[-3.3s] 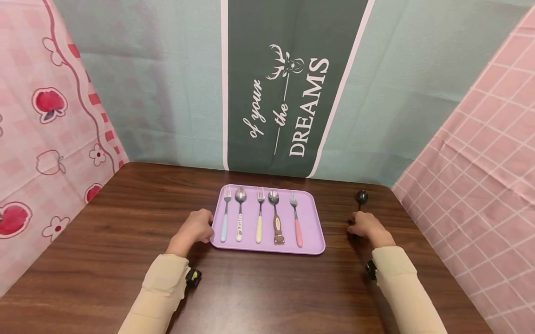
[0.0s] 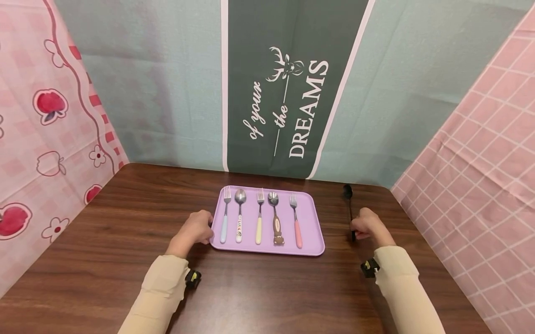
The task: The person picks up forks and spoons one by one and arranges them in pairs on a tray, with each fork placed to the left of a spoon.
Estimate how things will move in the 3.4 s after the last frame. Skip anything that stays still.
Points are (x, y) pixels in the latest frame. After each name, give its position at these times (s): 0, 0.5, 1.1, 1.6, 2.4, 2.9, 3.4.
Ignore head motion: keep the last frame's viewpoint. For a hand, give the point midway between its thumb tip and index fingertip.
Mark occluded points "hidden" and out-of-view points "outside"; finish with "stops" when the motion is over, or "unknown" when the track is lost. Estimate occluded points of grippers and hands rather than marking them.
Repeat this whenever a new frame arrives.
long black spoon: (350, 211) (335, 211) (321, 213) (313, 217) (309, 220) stops
right hand: (363, 229) (351, 229) (337, 232) (329, 233) (321, 240) stops

